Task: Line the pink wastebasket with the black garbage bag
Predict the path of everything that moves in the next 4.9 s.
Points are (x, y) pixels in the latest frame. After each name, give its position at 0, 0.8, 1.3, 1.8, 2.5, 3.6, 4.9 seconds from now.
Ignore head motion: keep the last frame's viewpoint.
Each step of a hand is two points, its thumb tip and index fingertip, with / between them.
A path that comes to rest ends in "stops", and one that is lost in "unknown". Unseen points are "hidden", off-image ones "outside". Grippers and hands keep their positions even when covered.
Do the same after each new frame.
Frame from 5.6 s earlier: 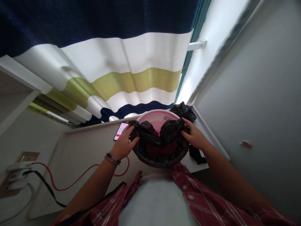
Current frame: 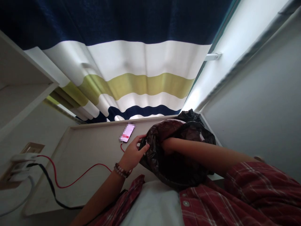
black garbage bag: (177, 156) (175, 150) (175, 148) (176, 147) (178, 144) (180, 145) (176, 145)
pink wastebasket: (178, 154) (185, 146) stops
left hand: (149, 145)/(147, 136) (151, 120)/(150, 124) (155, 121)/(153, 123) (153, 133)/(154, 136) (146, 146)/(145, 147) (159, 159)/(158, 172) (148, 122)/(152, 125)
right hand: (166, 156)/(162, 152) (204, 119)/(200, 124) (194, 132)/(197, 135) (194, 135)/(194, 138) (208, 143)/(203, 143) (220, 151)/(209, 149) (208, 131)/(203, 129)

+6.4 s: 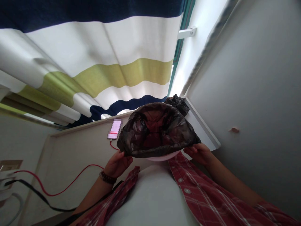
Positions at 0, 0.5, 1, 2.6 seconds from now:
left hand: (126, 153)/(128, 148) (135, 160)/(138, 155) (137, 154)/(138, 151) (133, 119)/(137, 106)
right hand: (192, 146)/(197, 152) (181, 146)/(183, 148) (176, 144)/(176, 146) (144, 124)/(146, 119)

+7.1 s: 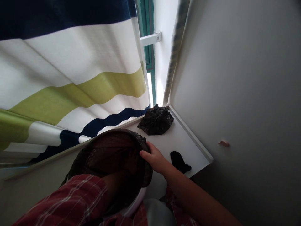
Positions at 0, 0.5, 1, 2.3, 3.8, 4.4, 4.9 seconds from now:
black garbage bag: (113, 163) (112, 163) (112, 170) (80, 188) (72, 195) (83, 205) (83, 205)
white plastic rim ring: (115, 173) (115, 173) (115, 173) (115, 173) (115, 173) (109, 178) (124, 168)
pink wastebasket: (115, 171) (114, 171) (114, 172) (105, 182) (105, 182) (105, 182) (111, 179)
right hand: (141, 152)/(141, 144) (142, 152)/(145, 138) (140, 158)/(144, 140) (120, 191)/(122, 187) (82, 203)/(82, 203) (111, 165)/(114, 150) (125, 143)/(126, 140)

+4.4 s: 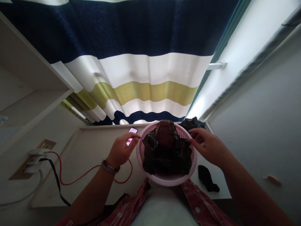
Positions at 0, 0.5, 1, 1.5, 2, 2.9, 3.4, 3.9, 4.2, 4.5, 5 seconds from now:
white plastic rim ring: (166, 153) (169, 153) (169, 155) (169, 157) (169, 157) (167, 156) (167, 152) (165, 160) (166, 161) (165, 162) (165, 159)
pink wastebasket: (166, 153) (169, 154) (170, 155) (170, 157) (170, 157) (170, 157) (172, 155) (171, 163) (176, 158) stops
left hand: (140, 140)/(142, 138) (153, 134)/(151, 128) (152, 136)/(151, 130) (152, 132)/(155, 128) (152, 131)/(155, 127) (151, 132)/(152, 128) (153, 129)/(153, 123) (153, 134)/(148, 133) (152, 136)/(146, 138) (151, 140)/(145, 141) (148, 140)/(146, 138)
right hand: (190, 141)/(189, 133) (185, 133)/(183, 132) (183, 131)/(181, 130) (184, 132)/(184, 132) (185, 131)/(184, 131) (186, 130)/(186, 129) (190, 126)/(188, 124) (194, 139)/(195, 137) (203, 155)/(202, 150) (206, 162)/(203, 158) (204, 161)/(204, 156)

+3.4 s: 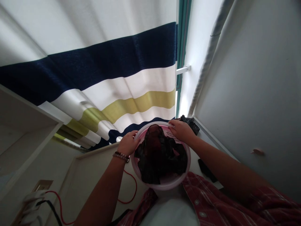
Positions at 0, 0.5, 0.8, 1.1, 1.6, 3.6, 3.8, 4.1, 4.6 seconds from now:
white plastic rim ring: (161, 156) (162, 164) (162, 164) (162, 164) (161, 161) (174, 118) (202, 113) (215, 127) (204, 146)
pink wastebasket: (161, 156) (162, 164) (165, 158) stops
left hand: (140, 139)/(140, 133) (142, 143)/(138, 143) (141, 145)/(137, 149) (140, 148)/(136, 151) (137, 149)/(136, 148) unknown
right hand: (170, 127)/(169, 126) (176, 137)/(178, 135) (185, 148)/(185, 144) (188, 154)/(187, 151) (185, 153)/(186, 149) (235, 129)/(223, 135) (237, 134)/(228, 137) (234, 146)/(229, 148) (218, 158)/(219, 162)

